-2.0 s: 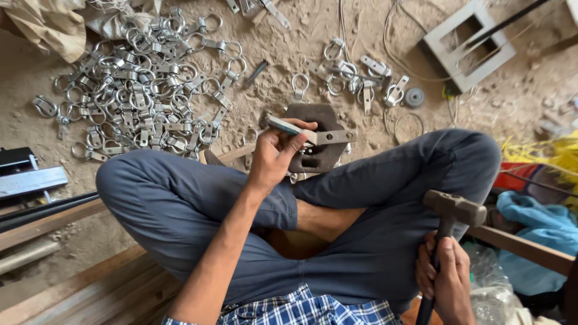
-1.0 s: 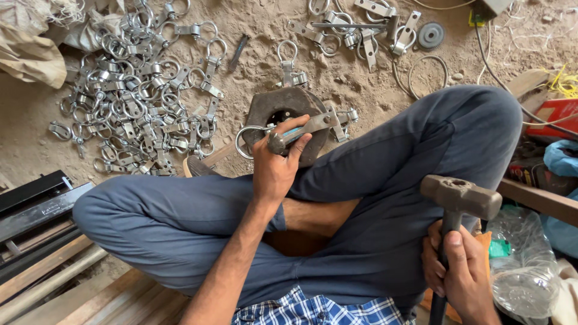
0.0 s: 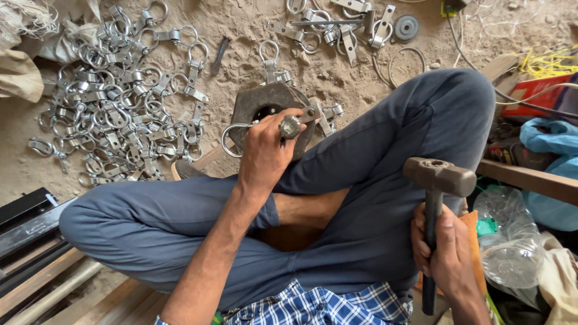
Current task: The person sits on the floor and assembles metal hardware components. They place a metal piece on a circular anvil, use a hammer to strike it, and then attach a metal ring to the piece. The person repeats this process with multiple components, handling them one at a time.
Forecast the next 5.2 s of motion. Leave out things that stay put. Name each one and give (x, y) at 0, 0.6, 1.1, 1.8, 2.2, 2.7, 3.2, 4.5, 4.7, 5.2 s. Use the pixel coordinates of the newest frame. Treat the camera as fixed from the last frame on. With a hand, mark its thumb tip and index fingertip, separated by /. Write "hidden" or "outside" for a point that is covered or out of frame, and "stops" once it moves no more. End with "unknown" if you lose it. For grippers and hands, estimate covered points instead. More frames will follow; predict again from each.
small sledge hammer: (434, 200) (345, 174) (425, 182) (428, 180) (423, 179) (422, 180) (424, 183) stops
steel chisel punch: (290, 127) (306, 125) (267, 130) (268, 137) (267, 133) (265, 134) (269, 133) (263, 130) stops
left hand: (304, 127)/(300, 113) (308, 132)/(304, 112) (286, 128)/(282, 117) (288, 134)/(281, 121) (287, 131)/(280, 119) stops
right hand: (449, 210)/(419, 226) (347, 188)/(344, 203) (426, 191)/(407, 201) (433, 189)/(407, 204) (429, 190)/(402, 202) (429, 189)/(401, 203) (430, 193)/(403, 206) stops

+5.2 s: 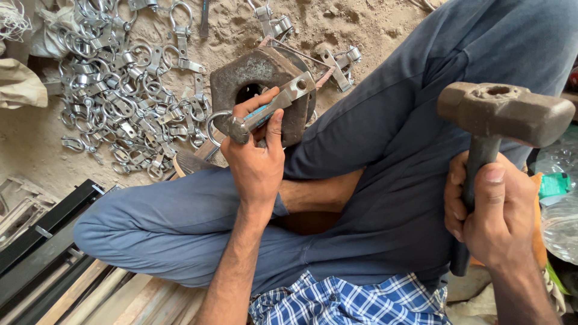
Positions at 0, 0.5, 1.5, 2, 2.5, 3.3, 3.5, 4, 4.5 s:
small sledge hammer: (484, 151) (486, 150) (483, 151) (484, 148) (464, 146) outside (368, 117) (430, 154) (446, 139)
steel chisel punch: (252, 120) (250, 122) (251, 123) (255, 122) (269, 114) (305, 84) (317, 84) (257, 96) (244, 105)
metal strap bracket with ring: (262, 106) (262, 105) (260, 106) (259, 106) (247, 117) (264, 103) (270, 103) (248, 105) (237, 116)
left hand: (281, 110)/(270, 95) (280, 112)/(269, 97) (280, 113)/(268, 98) (282, 109)/(270, 96) (288, 107)/(277, 94) (305, 92)/(294, 63) (309, 97)/(306, 66) (275, 93)/(269, 80) (263, 98)/(254, 85)
right hand: (497, 164)/(454, 181) (500, 167)/(454, 181) (497, 166)/(453, 180) (498, 162)/(454, 179) (460, 160)/(445, 174) (425, 210)/(391, 194) (349, 159)/(362, 143) (428, 177)/(412, 182) (453, 156)/(423, 167)

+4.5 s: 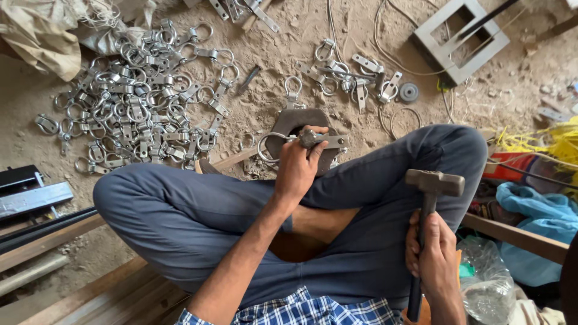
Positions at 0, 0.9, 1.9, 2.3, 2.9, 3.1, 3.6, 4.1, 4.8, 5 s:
small sledge hammer: (430, 203) (430, 204) (563, 282) (388, 175) (435, 199) (435, 200) (433, 199) (434, 198) (391, 188) (565, 269)
steel chisel punch: (310, 139) (317, 142) (335, 140) (336, 137) (309, 147) (309, 146) (309, 144) (315, 149) (342, 151) (343, 149)
left hand: (328, 140)/(324, 130) (334, 143)/(330, 132) (336, 144)/(334, 130) (336, 146)/(338, 130) (328, 149)/(325, 137) (327, 146)/(325, 133) (329, 145)/(326, 133) (333, 151)/(331, 139) (334, 155)/(338, 145) (330, 153)/(335, 140)
right hand: (434, 213)/(410, 220) (437, 213)/(412, 223) (453, 198)/(432, 195) (388, 193)/(383, 202) (440, 212)/(416, 223) (441, 212)/(416, 223) (441, 210)/(415, 223) (442, 209)/(416, 223) (391, 203)/(382, 216) (444, 224)/(434, 217)

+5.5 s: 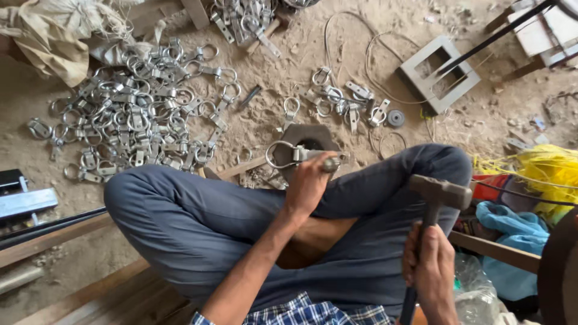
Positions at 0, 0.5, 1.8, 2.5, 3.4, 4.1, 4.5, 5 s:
small sledge hammer: (432, 212) (436, 220) (432, 220) (434, 221) (431, 219) (433, 219) (430, 218) (436, 223)
steel chisel punch: (329, 164) (312, 162) (314, 157) (312, 156) (301, 161) (316, 159) (322, 161) (330, 161)
left hand: (333, 168)/(335, 155) (330, 165)/(327, 154) (331, 159)/(330, 148) (330, 160)/(329, 148) (322, 163)/(321, 153) (334, 162)/(331, 153) (337, 163)/(332, 155) (341, 167)/(333, 151)
right hand: (435, 228)/(411, 239) (443, 228)/(417, 240) (439, 230)/(415, 245) (440, 231)/(417, 246) (438, 230)/(415, 244) (440, 230)/(416, 244) (438, 229)/(413, 244) (440, 236)/(417, 250)

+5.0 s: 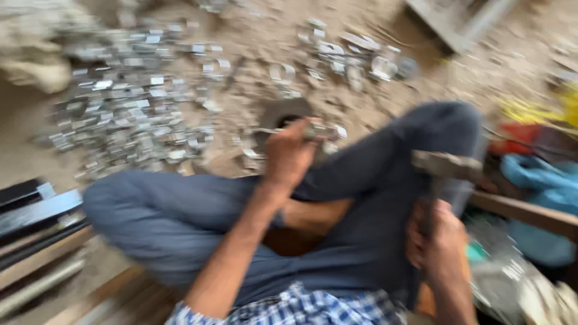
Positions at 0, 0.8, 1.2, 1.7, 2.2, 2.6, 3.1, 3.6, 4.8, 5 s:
small sledge hammer: (439, 188) (472, 166) (469, 164) (430, 176) (348, 160) (444, 188) (433, 194) (447, 192) stops
steel chisel punch: (312, 132) (332, 125) (334, 125) (327, 129) (327, 129) (331, 127) (330, 123) (288, 137) (289, 136) (293, 136)
left hand: (325, 137)/(315, 120) (337, 136)/(330, 113) (336, 135)/(332, 112) (328, 138)/(323, 121) (328, 135)/(325, 122) (328, 132)/(327, 122) (318, 132)/(316, 120) (311, 137)/(305, 124) (312, 137)/(309, 125) (314, 137)/(310, 126)
right hand: (443, 202)/(418, 219) (476, 171)/(453, 182) (467, 168)/(442, 179) (426, 201)/(414, 199) (349, 183)/(357, 172) (343, 175)/(358, 174) (426, 218)/(407, 217) (445, 214)/(420, 210) stops

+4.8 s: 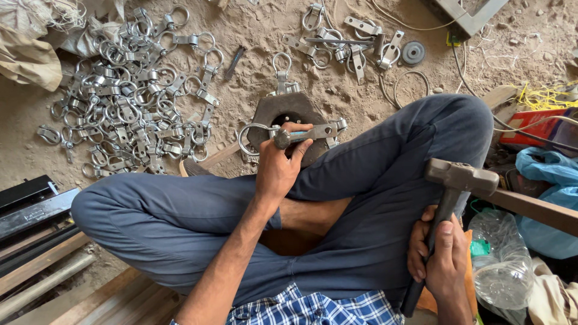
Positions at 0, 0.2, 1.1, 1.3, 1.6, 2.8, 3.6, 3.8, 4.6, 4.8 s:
small sledge hammer: (450, 200) (450, 201) (392, 191) (493, 257) (353, 184) (409, 203) (407, 206) (399, 209) (555, 262) (407, 169)
steel chisel punch: (289, 138) (293, 139) (323, 142) (327, 137) (322, 138) (288, 135) (302, 140) (315, 141) (325, 140) (333, 141)
metal strap bracket with ring: (284, 135) (285, 135) (280, 139) (282, 135) (279, 139) (278, 138) (263, 143) (263, 143) (273, 140) (279, 139)
left hand: (313, 140)/(310, 127) (315, 140)/(311, 128) (319, 144)/(319, 135) (321, 142)/(321, 132) (319, 147)/(319, 130) (308, 138)/(305, 126) (312, 141)/(311, 126) (315, 144)/(317, 127) (325, 146)/(326, 128) (327, 145)/(330, 125)
right hand: (451, 221)/(423, 218) (451, 222)/(423, 220) (365, 222)/(363, 222) (341, 212)/(346, 213) (352, 214)/(348, 217) (421, 218)/(392, 227) (414, 223)/(389, 225) (399, 229)/(386, 221) (439, 214)/(445, 198) (383, 197)/(383, 196)

